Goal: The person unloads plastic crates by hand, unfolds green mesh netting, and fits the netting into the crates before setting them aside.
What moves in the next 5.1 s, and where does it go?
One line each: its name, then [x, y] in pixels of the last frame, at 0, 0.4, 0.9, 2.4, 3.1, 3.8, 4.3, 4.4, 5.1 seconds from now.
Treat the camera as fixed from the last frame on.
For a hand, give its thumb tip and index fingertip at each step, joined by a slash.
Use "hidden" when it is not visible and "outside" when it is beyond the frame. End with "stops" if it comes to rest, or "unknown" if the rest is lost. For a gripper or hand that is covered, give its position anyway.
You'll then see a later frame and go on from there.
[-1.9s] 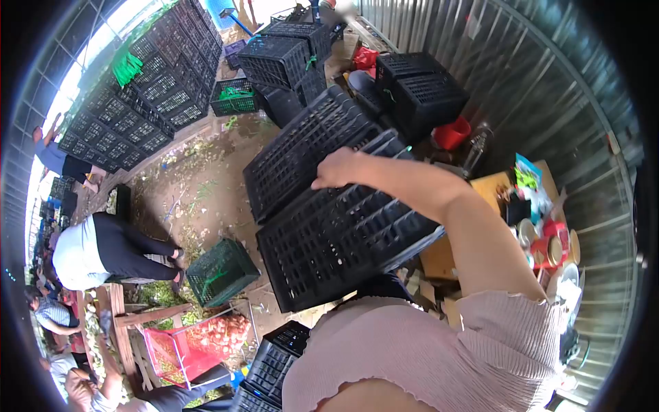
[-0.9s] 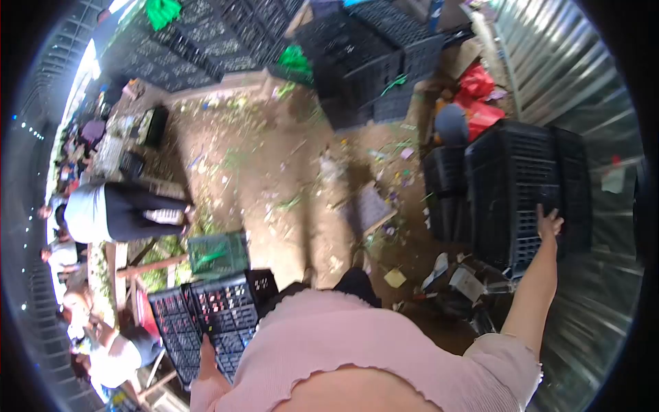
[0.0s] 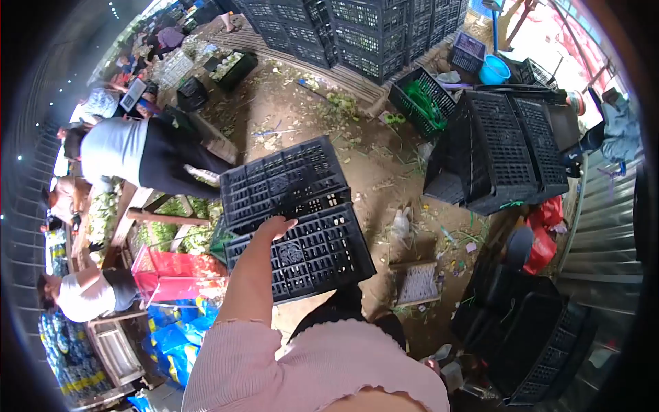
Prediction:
black perforated plastic crate: [304, 252] [309, 205] [314, 187] stops
black perforated plastic crate: [282, 180] [312, 138] [327, 146] stops
black perforated plastic crate: [301, 208] [322, 165] [321, 159] stops
black crate of green nets: [422, 102] [422, 102] [422, 102] [413, 109] [410, 126] stops
left hand: [292, 218]/[280, 223] [313, 161]/[302, 162] [346, 185]/[336, 178] [347, 191]/[342, 178] [353, 154]/[348, 142] [351, 154]/[348, 142] unknown
right hand: [422, 360]/[424, 361] [415, 288]/[420, 286] [401, 222]/[401, 218] [406, 124]/[406, 124] [438, 118]/[440, 118] [432, 130]/[435, 133] stops

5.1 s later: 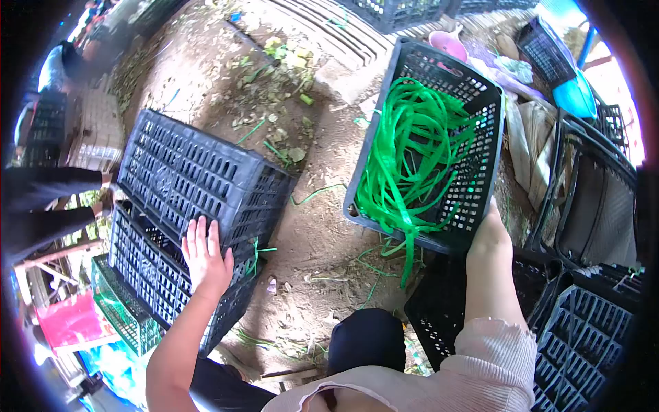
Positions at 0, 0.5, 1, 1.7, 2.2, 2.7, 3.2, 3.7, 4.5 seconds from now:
black perforated plastic crate: [175, 278] [171, 281] [170, 296] [178, 336] [178, 336] [178, 336] [178, 336] [178, 336] [178, 311]
black perforated plastic crate: [204, 180] [191, 190] [183, 252] [230, 359] [230, 359] [230, 359] [230, 359] [230, 359] [220, 280]
black perforated plastic crate: [160, 233] [155, 245] [171, 278] [206, 325] [206, 325] [206, 325] [206, 325] [206, 325] [203, 292]
green tie string: [256, 254] [256, 254] [256, 254] [267, 315] [274, 336] [271, 332] [267, 354] hidden hidden
left hand: [227, 251]/[212, 221] [227, 258]/[208, 229] [224, 330]/[212, 324] [261, 387]/[261, 384] [264, 339]/[266, 344] outside outside unknown
right hand: [486, 189]/[486, 195] [584, 70]/[580, 58] [272, 286]/[278, 279] [272, 338]/[268, 337] [264, 375]/[262, 372] [279, 361]/[283, 349] [267, 383]/[264, 378] unknown

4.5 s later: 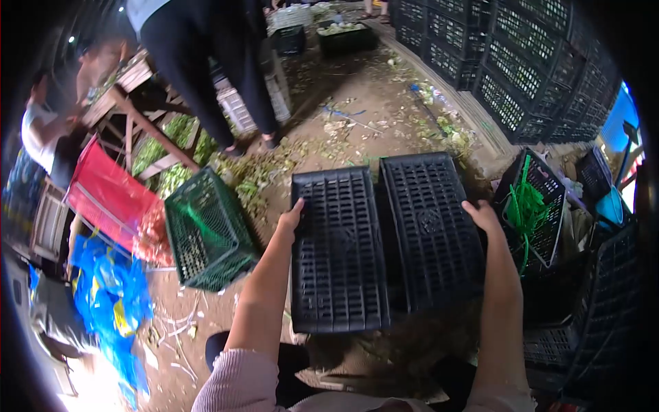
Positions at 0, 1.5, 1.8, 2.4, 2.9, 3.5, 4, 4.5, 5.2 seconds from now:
black perforated plastic crate: [338, 250] [323, 254] [323, 254] [319, 259] [281, 253] [288, 258] [381, 296] [377, 295] [376, 302]
black perforated plastic crate: [430, 229] [451, 238] [451, 238] [451, 238] [468, 217] [441, 151] stops
black perforated plastic crate: [387, 242] [384, 292] [384, 292] [384, 292] [384, 292] [383, 179] [398, 187] stops
green tie string: [369, 162] [391, 226] [400, 234] outside hidden hidden hidden hidden hidden
green mesh net: hidden hidden hidden hidden hidden hidden [528, 239] [531, 243] [454, 405]
left hand: [302, 201]/[301, 210] [294, 295]/[286, 275] [294, 293]/[284, 273] [401, 256]/[382, 220] [272, 254]/[264, 220] [233, 273]/[236, 237] [311, 305]/[316, 276] [306, 289]/[300, 267] outside
right hand: [465, 204]/[481, 201] [404, 241]/[407, 234] [468, 228]/[460, 230] outside [442, 290]/[464, 272] [399, 247]/[404, 212] [525, 238]/[537, 236] [534, 247]/[529, 248] [581, 311]/[579, 294]

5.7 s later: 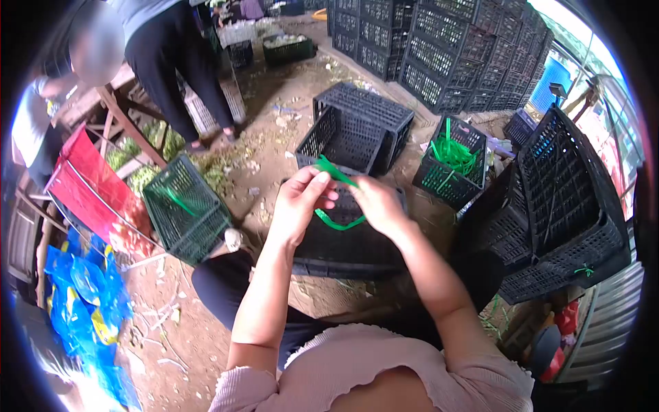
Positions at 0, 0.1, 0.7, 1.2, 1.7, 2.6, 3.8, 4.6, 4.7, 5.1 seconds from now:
green mesh net: [336, 177] [329, 190] [341, 213] [350, 232] [339, 221] [343, 224] [343, 216] [341, 240] [346, 238] [346, 255]
left hand: [324, 174]/[330, 179] [321, 185]/[325, 192] [334, 210]/[339, 208] [349, 233]/[349, 231] [286, 203]/[289, 201] [259, 203]/[257, 210] [214, 198]/[229, 199] [210, 230]/[225, 236] [246, 219]/[255, 227] [244, 245]/[253, 257]
right hand: [352, 191]/[352, 183] [339, 212]/[340, 198] [347, 224]/[351, 219] [352, 237]/[354, 232] [380, 221]/[380, 222] [411, 212]/[414, 214] [441, 210]/[441, 215] [429, 225]/[431, 230] [421, 224]/[424, 230] [424, 221]/[422, 229]

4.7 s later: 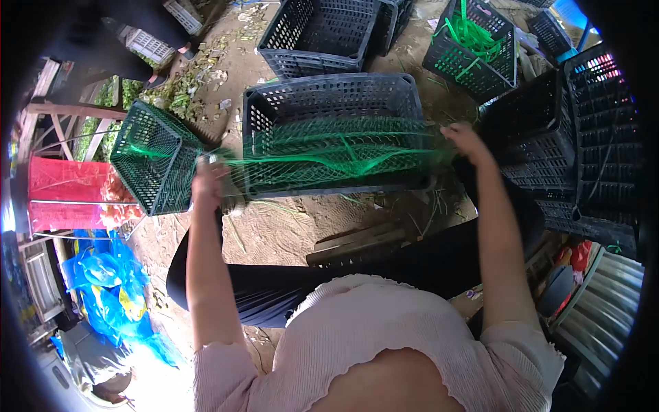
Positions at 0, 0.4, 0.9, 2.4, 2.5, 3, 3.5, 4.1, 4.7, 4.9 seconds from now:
black perforated plastic crate: [336, 134] [336, 134] [336, 134] [319, 143] [316, 137] [330, 179] [345, 223] [329, 172] [335, 161] [335, 155]
green mesh net: [338, 157] [340, 179] [325, 118] [322, 119] [318, 117] [323, 141] [340, 162] [321, 146] [331, 131] [331, 140]
left hand: [205, 161]/[221, 164] [213, 192]/[229, 199] [201, 146]/[205, 148] [233, 158]/[236, 163] [229, 159]/[229, 165] [250, 185]/[252, 184] [240, 191]/[249, 195] [242, 209]/[248, 213] [250, 195]/[253, 195] [256, 212]/[257, 218]
right hand: [442, 132]/[445, 138] [445, 128]/[442, 137] [443, 77]/[442, 87] [428, 112]/[429, 118] [432, 106]/[434, 113] [413, 111]/[413, 118] [463, 123]/[455, 140] [422, 136]/[419, 143] [457, 132]/[453, 136] [437, 178]/[437, 183]

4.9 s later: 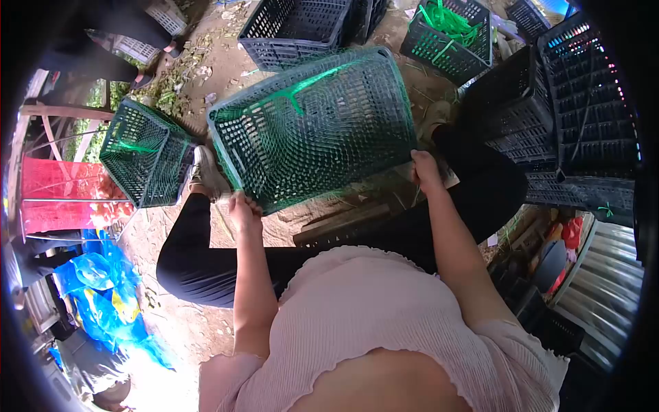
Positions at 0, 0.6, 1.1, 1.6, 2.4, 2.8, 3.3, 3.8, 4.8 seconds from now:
black perforated plastic crate: [313, 129] [316, 140] [308, 127] [310, 132] [173, 103] [117, 145] [111, 141] stops
black perforated plastic crate: [295, 27] [295, 27] [295, 27] [295, 27] [295, 27] [295, 27] [326, 9] [301, 46] [351, 116]
green mesh net: [309, 115] [314, 122] [299, 117] [304, 131] [155, 105] [89, 141] [92, 129] stops
green mesh net: hidden hidden hidden hidden hidden hidden hidden [446, 19] outside
left hand: [241, 191]/[242, 196] [246, 207]/[249, 203] [253, 203]/[253, 204] [225, 161]/[233, 157] [150, 237]/[149, 225] [91, 151]/[102, 145] [275, 43]/[276, 63] [290, 121]/[283, 128] [323, 59]/[334, 59]
right hand: [415, 150]/[415, 154] [418, 174]/[415, 174] [402, 143]/[400, 142] [398, 119]/[401, 119] outside [344, 72]/[343, 53] [318, 59]/[321, 57] [448, 32]/[450, 28] unknown

